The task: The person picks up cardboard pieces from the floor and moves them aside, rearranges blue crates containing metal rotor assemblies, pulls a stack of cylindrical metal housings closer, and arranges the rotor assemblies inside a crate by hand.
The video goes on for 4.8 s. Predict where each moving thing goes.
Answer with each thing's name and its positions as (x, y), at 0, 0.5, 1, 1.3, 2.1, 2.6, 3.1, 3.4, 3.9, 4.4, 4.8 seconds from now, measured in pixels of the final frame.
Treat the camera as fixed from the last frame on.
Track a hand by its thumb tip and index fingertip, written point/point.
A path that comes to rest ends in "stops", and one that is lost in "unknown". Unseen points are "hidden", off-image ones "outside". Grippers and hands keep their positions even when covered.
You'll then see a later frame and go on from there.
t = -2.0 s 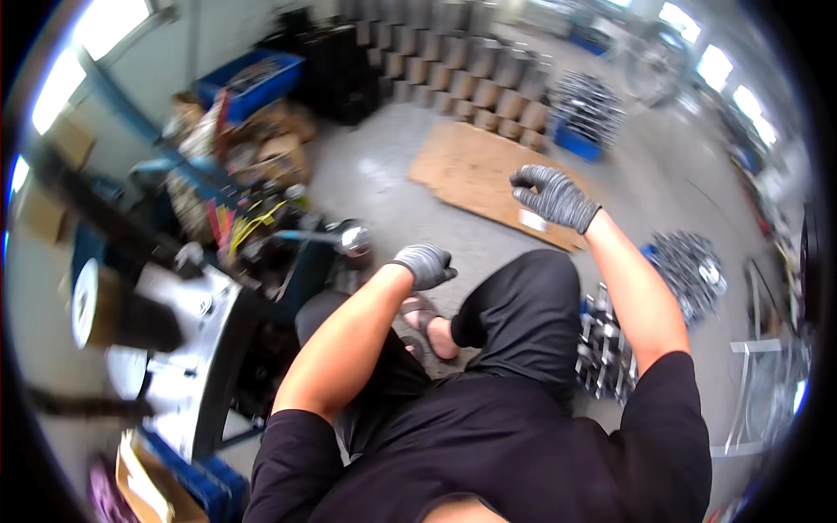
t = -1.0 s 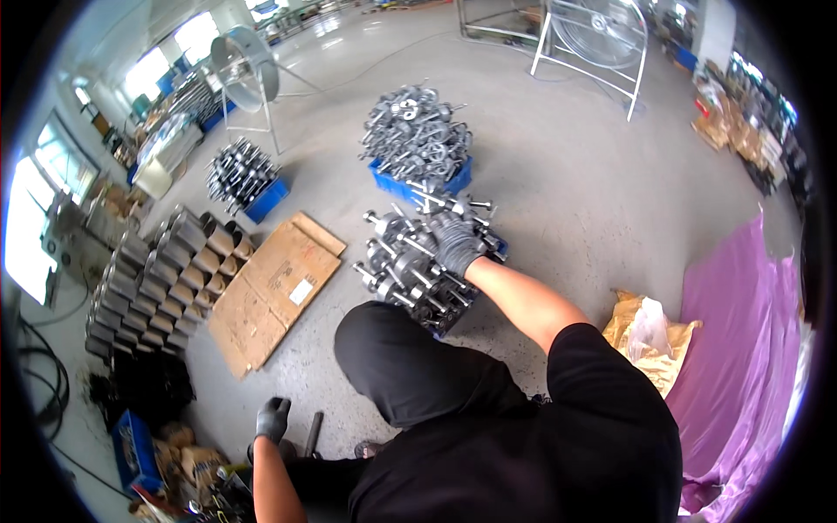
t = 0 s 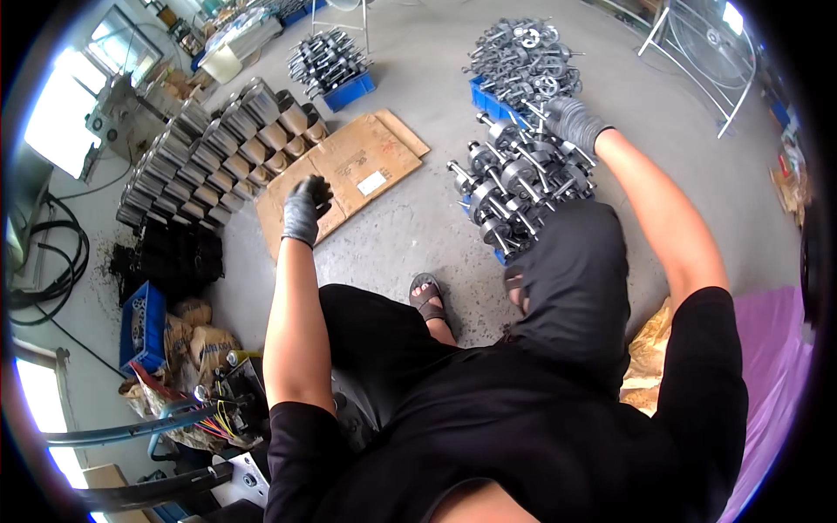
stack of flattened cardboard: (344, 177) (344, 177) (324, 195) (333, 188) (330, 215) (297, 240) (251, 285) (233, 315) (215, 323) stops
left hand: (310, 176)/(322, 178) (310, 249)/(321, 251) (342, 225)/(346, 225) (346, 212)/(353, 209) (344, 241)/(343, 242) (285, 270)/(288, 276) (214, 306)/(215, 314) (207, 349)/(203, 365) (219, 312)/(212, 321) (339, 95)/(350, 95) (254, 301)/(231, 307)
right hand: (548, 122)/(545, 109) (500, 158)/(499, 120) (510, 157)/(511, 122) (519, 153)/(523, 119) (537, 148)/(534, 116) (521, 148)/(517, 120) (531, 151)/(527, 122) (516, 149)/(513, 123) (525, 144)/(523, 120) stops

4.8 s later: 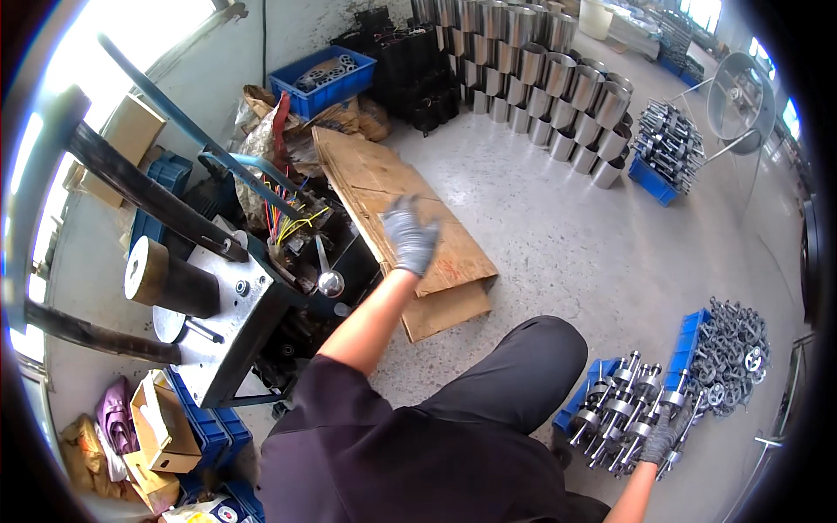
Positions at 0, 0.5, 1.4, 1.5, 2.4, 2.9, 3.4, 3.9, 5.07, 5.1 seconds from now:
stack of flattened cardboard: (399, 222) (396, 221) (431, 182) (435, 181) (444, 172) (428, 178) (424, 192) (415, 218) (536, 302) (536, 302)
left hand: (437, 217)/(418, 195) (378, 235)/(359, 234) (441, 195)/(408, 166) (443, 192)/(409, 165) (453, 183)/(421, 154) (449, 186)/(418, 158) (434, 194)/(406, 166) (392, 214)/(370, 188) (632, 255)/(637, 256) (646, 272)/(650, 273)
right hand: (667, 408)/(688, 398) (667, 409)/(688, 400) (668, 417)/(684, 410) (669, 417)/(685, 410) (675, 431)/(687, 417) (668, 416)/(687, 407) (675, 409)/(689, 404) (669, 401)/(685, 396) (658, 393)/(677, 392) (659, 391)/(675, 389)

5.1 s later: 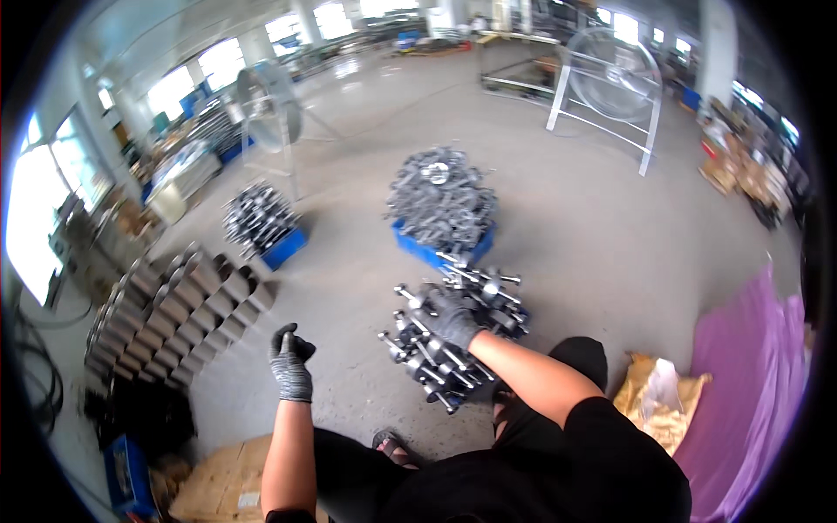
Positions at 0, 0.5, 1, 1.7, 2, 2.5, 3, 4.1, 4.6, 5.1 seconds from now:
blue crate of metal rotor assemblies: (452, 333) (451, 332) (445, 333) (449, 335) (449, 335) (452, 335) (451, 334) (457, 329) (459, 325) (469, 321)
left hand: (289, 331)/(293, 325) (388, 351)/(389, 349) (399, 352)/(389, 345) (402, 349)/(390, 338) (401, 349)/(391, 338) (407, 348)/(396, 340) (406, 347)/(395, 338) (412, 344)/(399, 336) (447, 356)/(414, 333) (456, 364)/(431, 331)
right hand: (414, 315)/(421, 290) (451, 294)/(455, 277) (483, 294)/(494, 271) (486, 300)/(495, 270) (486, 299)/(495, 268) (489, 298)/(498, 268) (487, 297)/(497, 265) (492, 294)/(500, 266) (505, 279)/(509, 269) (524, 273)/(529, 265)

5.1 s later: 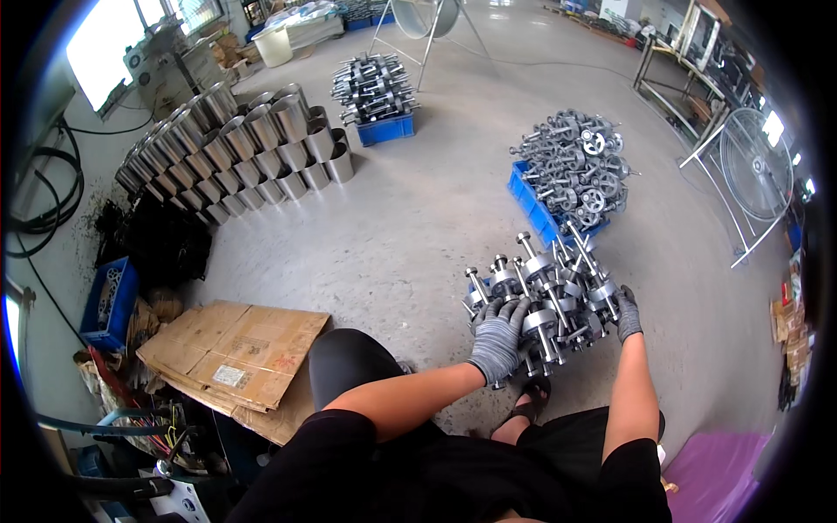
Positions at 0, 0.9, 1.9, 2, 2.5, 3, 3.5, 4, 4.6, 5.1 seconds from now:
blue crate of metal rotor assemblies: (540, 301) (536, 304) (532, 301) (535, 303) (517, 304) (527, 308) (518, 302) (500, 298) (517, 305) (522, 309)
left hand: (527, 344)/(524, 298) (524, 334)/(534, 301) (516, 333)/(523, 295) (513, 326)/(525, 294) (504, 323)/(504, 291) (513, 326)/(519, 299) (470, 259)/(497, 244) (448, 245)/(448, 241) (479, 274)/(473, 265) (488, 270)/(487, 262)
right hand: (615, 289)/(620, 283) (620, 283)/(606, 283) (612, 282)/(602, 287) (615, 279)/(604, 283) (577, 310)/(579, 309) (576, 334)/(577, 330) (526, 378)/(530, 377) (507, 376)/(511, 379) (529, 366)/(535, 372) (543, 373)/(550, 379)

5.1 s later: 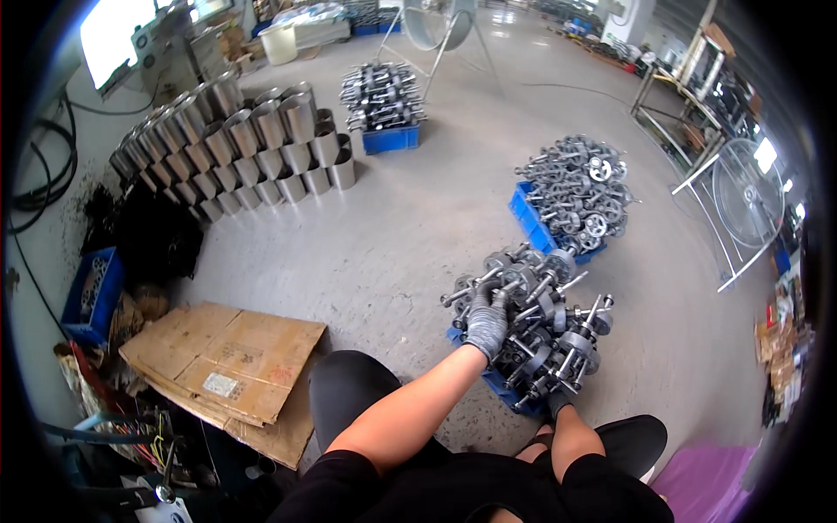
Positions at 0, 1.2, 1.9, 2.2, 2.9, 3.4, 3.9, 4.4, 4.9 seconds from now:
blue crate of metal rotor assemblies: (527, 327) (504, 324) (534, 318) (537, 309) (508, 275) (488, 168) stops
left hand: (502, 288)/(501, 280) (499, 325)/(482, 310) (519, 377)/(517, 338) (517, 365)/(515, 331) (461, 274)/(448, 240) (401, 244)/(399, 227) (367, 325)/(362, 323) (339, 344)/(331, 345) (339, 337)/(329, 340)
right hand: (540, 391)/(546, 396) (574, 364)/(562, 362) (572, 359)/(562, 352) (572, 358)/(557, 345) (526, 288)/(511, 286) (516, 328)/(515, 333) (534, 335)/(533, 334) (543, 346)/(540, 347) (534, 340)/(530, 345)

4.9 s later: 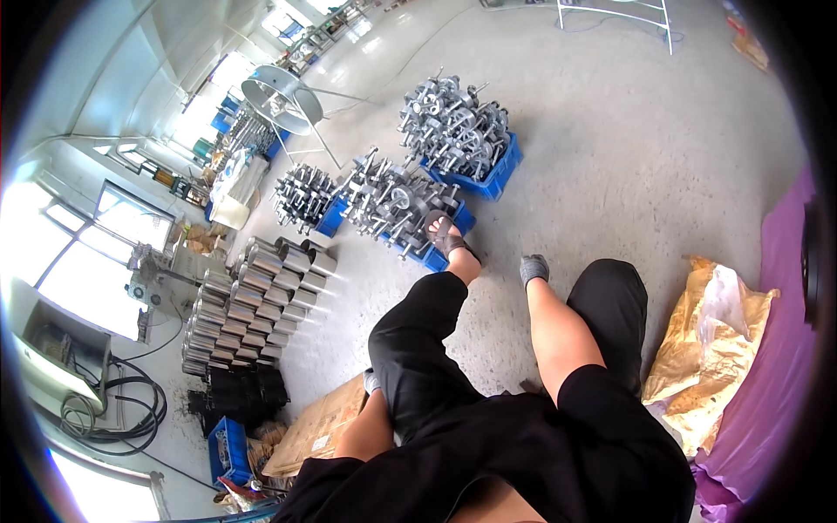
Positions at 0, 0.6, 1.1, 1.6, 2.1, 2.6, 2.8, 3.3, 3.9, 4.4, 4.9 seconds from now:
left hand: (378, 369)/(377, 376) (364, 384)/(360, 388) (404, 408)/(401, 410) (435, 411)/(431, 413) (437, 404)/(431, 403) (383, 391)/(385, 391) (316, 355)/(320, 352) (350, 231)/(354, 223) (459, 276)/(459, 269) (439, 239)/(434, 236) (442, 172)/(440, 172)
right hand: (520, 258)/(523, 264) (520, 252)/(519, 255) (525, 272)/(524, 273) (532, 322)/(532, 321) (528, 341)/(530, 342) (514, 315)/(516, 312) (517, 276)/(518, 271) (543, 229)/(536, 218) (451, 114)/(451, 98) (447, 125)/(447, 115) (444, 129)/(443, 118)

